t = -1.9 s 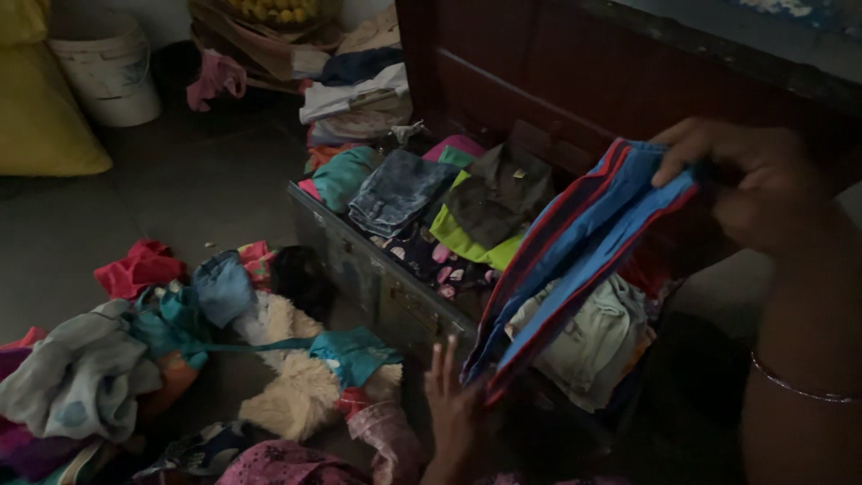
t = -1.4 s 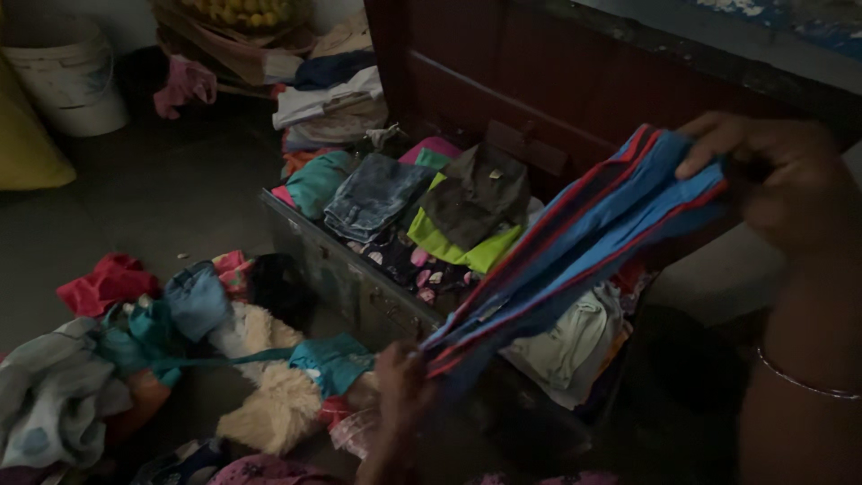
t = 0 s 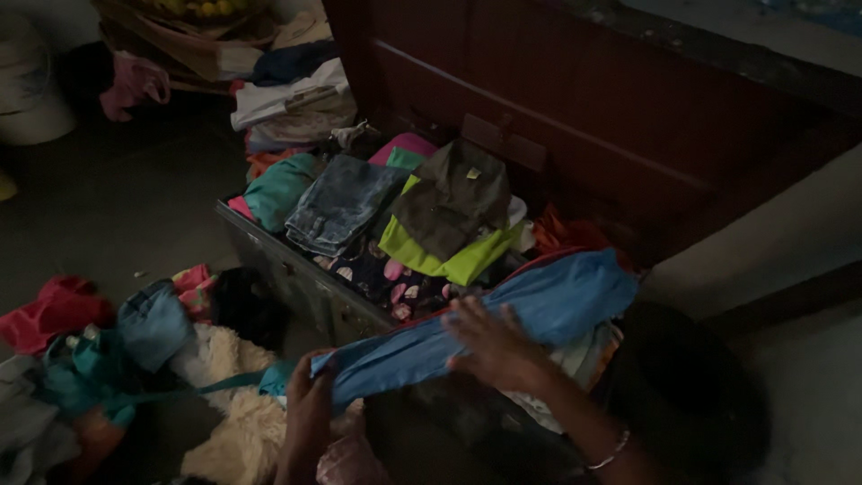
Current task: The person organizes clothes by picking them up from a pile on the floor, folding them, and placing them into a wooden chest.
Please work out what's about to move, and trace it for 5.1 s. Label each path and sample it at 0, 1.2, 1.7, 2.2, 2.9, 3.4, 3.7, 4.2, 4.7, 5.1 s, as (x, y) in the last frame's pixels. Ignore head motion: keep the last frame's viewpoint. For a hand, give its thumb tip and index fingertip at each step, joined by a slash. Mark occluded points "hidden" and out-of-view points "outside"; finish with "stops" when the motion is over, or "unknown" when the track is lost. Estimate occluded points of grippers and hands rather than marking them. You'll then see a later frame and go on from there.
blue pants with red stripes: (471, 330) (464, 330) (468, 326) (538, 298) (546, 295) (559, 297) (549, 302) (543, 300) (543, 300) (548, 305)
left hand: (332, 361)/(336, 354) (305, 358)/(323, 364) (286, 319)/(302, 323) (551, 229)/(551, 231) (537, 248)/(537, 243) (502, 303)/(489, 289) (505, 310)/(487, 288) (501, 314)/(476, 294) stops
right hand: (451, 356)/(450, 313) (512, 298)/(532, 264) (443, 404)/(444, 321) (433, 379)/(450, 344) (466, 344)/(487, 353) (498, 353)/(507, 357) (618, 265)/(627, 274) (576, 220)/(582, 232) (582, 238)/(579, 245) (592, 261)/(608, 213)

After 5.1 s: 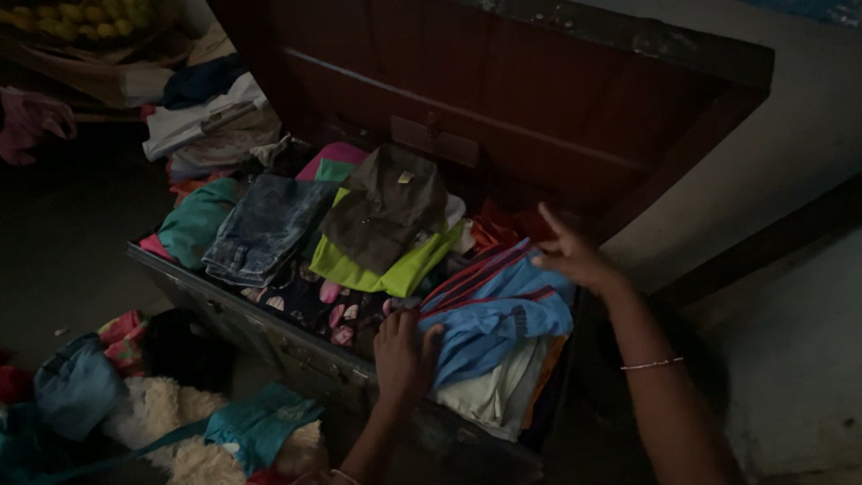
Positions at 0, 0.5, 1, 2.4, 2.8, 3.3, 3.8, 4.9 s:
blue pants with red stripes: (494, 313) (490, 311) (485, 320) (477, 309) (488, 307) (490, 308) (493, 303) (474, 316)
left hand: (439, 326)/(418, 309) (433, 325)/(417, 312) (522, 249)/(534, 209) (462, 275)/(461, 267) (454, 278)/(454, 272) (448, 283)/(446, 272) (494, 318)/(459, 287) (469, 351)/(429, 316)
right hand: (533, 260)/(544, 209) (550, 286)/(565, 302) (529, 262)/(535, 252) (524, 286)/(527, 271) (487, 336)/(481, 332) (498, 352)/(491, 348) (504, 352)/(498, 345) (488, 264)/(523, 238)

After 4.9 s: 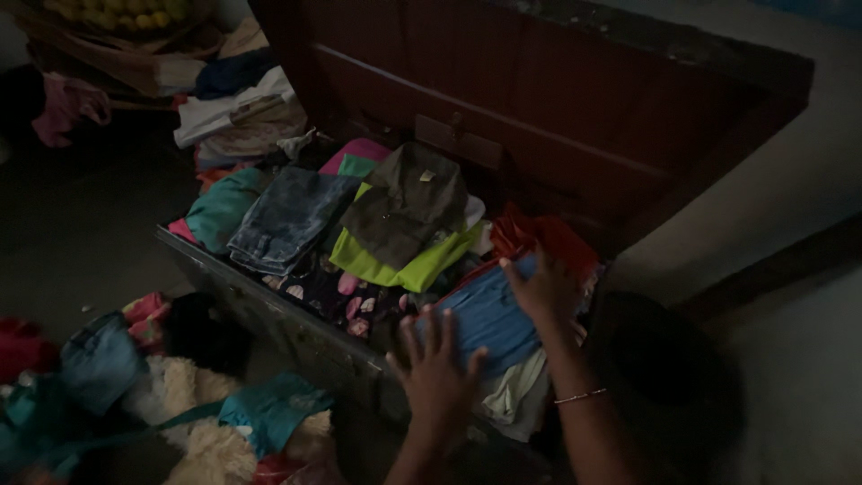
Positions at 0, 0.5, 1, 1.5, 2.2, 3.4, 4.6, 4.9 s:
blue pants with red stripes: (488, 315) (492, 319) (511, 314) (531, 178) (475, 237) (467, 237) (458, 253) (464, 250)
left hand: (481, 348)/(443, 312) (441, 341)/(420, 348) (464, 311)/(458, 316) (489, 121)/(493, 133) (438, 280)/(435, 276) (479, 280)/(458, 243) (535, 336)/(488, 294) (545, 353)/(486, 293)
right hand: (504, 265)/(540, 241) (551, 269)/(577, 257) (615, 303)/(593, 285) (604, 298)/(597, 287) (597, 295)/(590, 287) (469, 207)/(490, 191) (472, 202)/(485, 198) (506, 219)/(516, 226)

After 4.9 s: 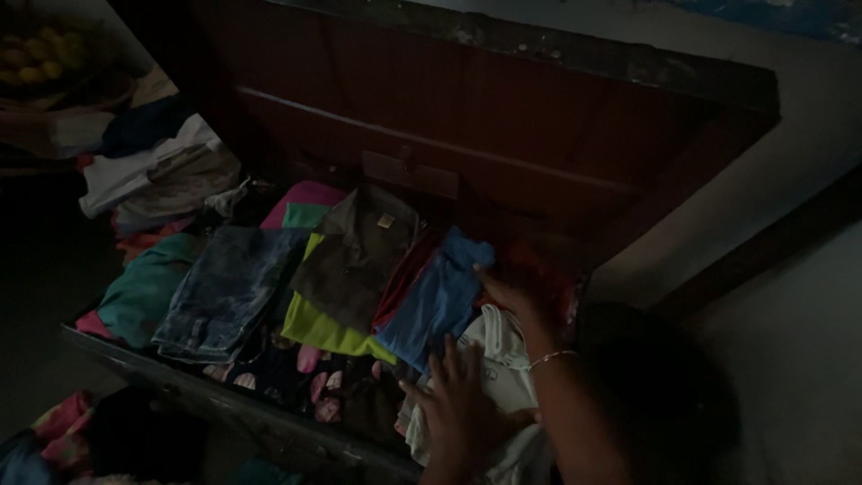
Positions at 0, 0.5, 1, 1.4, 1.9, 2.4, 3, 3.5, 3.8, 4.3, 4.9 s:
left hand: (543, 414)/(467, 345) (538, 409)/(465, 339) (506, 403)/(465, 340) (518, 414)/(465, 346) (532, 424)/(470, 358) outside/(420, 446) outside outside outside outside outside
right hand: (476, 251)/(487, 253) (475, 270)/(485, 259) (448, 380)/(461, 338) (470, 353)/(489, 320) (474, 350)/(500, 304) (445, 398)/(458, 349) outside outside outside outside outside/(401, 476)

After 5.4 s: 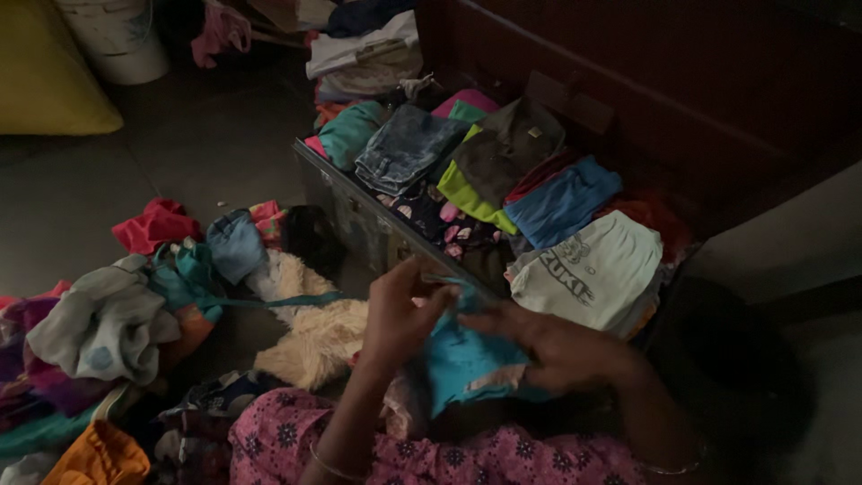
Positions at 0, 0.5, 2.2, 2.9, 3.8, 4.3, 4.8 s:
turquoise top with pink floral panel: (471, 350) (479, 330) (478, 249) (565, 250) (552, 265) stops
left hand: (454, 290)/(441, 273) (447, 290)/(451, 278) (519, 382)/(535, 384) (396, 239)/(447, 215) (455, 253)/(446, 251) (453, 261)/(454, 258) (456, 250)/(433, 253)
right hand: (491, 382)/(459, 319) (492, 350)/(497, 270) (493, 260)/(489, 190) (674, 271)/(681, 225) (561, 277)/(581, 249) stops

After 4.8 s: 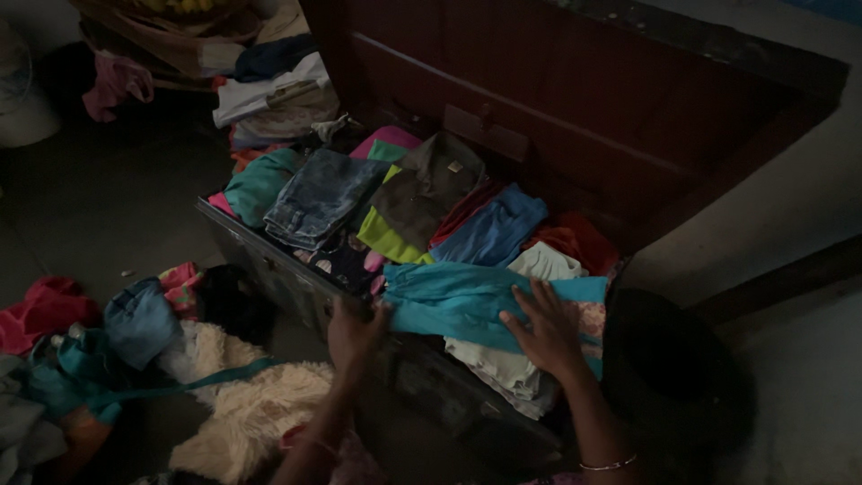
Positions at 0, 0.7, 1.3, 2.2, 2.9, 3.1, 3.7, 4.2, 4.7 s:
turquoise top with pink floral panel: (490, 306) (492, 306) (491, 298) (558, 318) (417, 248) (390, 290) (386, 291) (400, 286) (397, 283)
left hand: (385, 305)/(362, 309) (387, 310)/(403, 309) (418, 268)/(428, 264) (539, 362)/(528, 341) (397, 340)/(390, 327) (385, 334)/(357, 313) (390, 329)/(351, 304) (381, 301)/(369, 298) (394, 311)/(373, 285)
right hand: (501, 317)/(518, 288) (457, 330)/(495, 281) (497, 327)/(526, 292) (583, 325)/(583, 326) (448, 263)/(458, 247) (466, 276)/(484, 254) (425, 272)/(425, 245) (422, 291)/(425, 275) (414, 325)/(415, 268)

